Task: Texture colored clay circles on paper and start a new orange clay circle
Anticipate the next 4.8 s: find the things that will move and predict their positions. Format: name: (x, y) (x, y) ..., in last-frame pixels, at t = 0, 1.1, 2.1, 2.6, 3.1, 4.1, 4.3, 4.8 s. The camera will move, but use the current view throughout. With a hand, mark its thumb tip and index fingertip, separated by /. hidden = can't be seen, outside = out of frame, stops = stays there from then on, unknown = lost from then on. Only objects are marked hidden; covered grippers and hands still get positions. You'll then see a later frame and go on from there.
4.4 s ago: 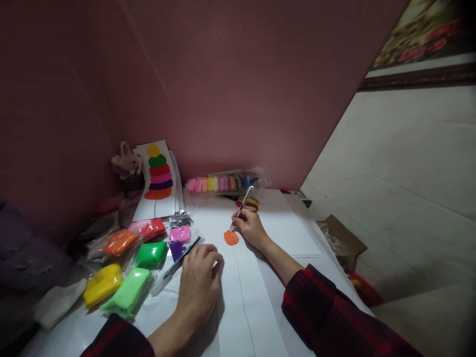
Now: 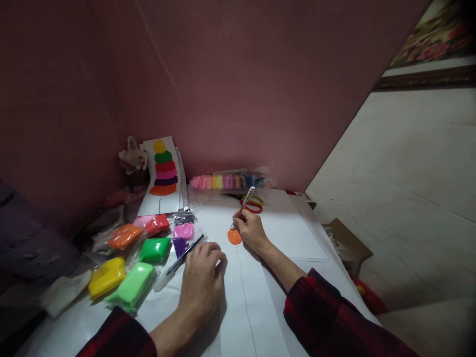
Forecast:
silver metal sculpting tool: (243, 207) (244, 208) (245, 206) (246, 206) (250, 209) (255, 221) stops
left hand: (219, 261)/(227, 265) (218, 262)/(226, 264) (219, 261)/(227, 265) (219, 262)/(227, 265) (219, 261)/(227, 265) (229, 266)/(232, 263) stops
right hand: (235, 218)/(234, 219) (237, 217)/(235, 220) (239, 218)/(238, 220) (240, 218)/(238, 220) (243, 218)/(242, 219) (242, 231)/(241, 233) (244, 232)/(243, 234) (248, 229)/(247, 232)

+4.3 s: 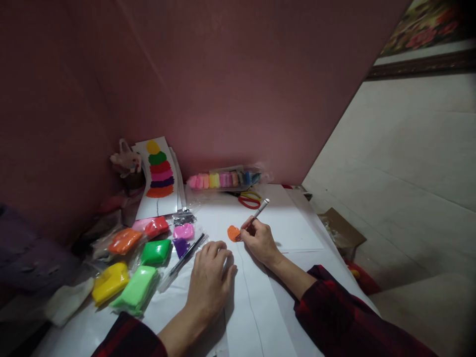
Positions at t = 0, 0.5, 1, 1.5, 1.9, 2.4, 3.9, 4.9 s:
silver metal sculpting tool: (253, 218) (255, 215) (255, 213) (250, 214) (251, 210) (256, 207) (251, 208) (252, 207)
right hand: (243, 228)/(243, 231) (247, 226)/(247, 229) (250, 225)/(248, 225) (243, 226)/(242, 228) (245, 222)/(243, 222) (248, 218)/(246, 219) stops

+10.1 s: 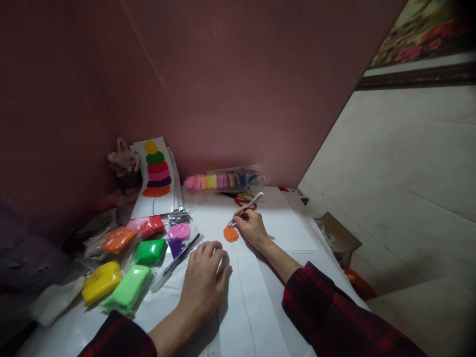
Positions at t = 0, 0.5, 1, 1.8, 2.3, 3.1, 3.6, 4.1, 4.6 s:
right hand: (235, 215)/(234, 217) (237, 215)/(235, 217) (237, 215)/(235, 217) (239, 215)/(238, 218) (243, 217)/(241, 219) stops

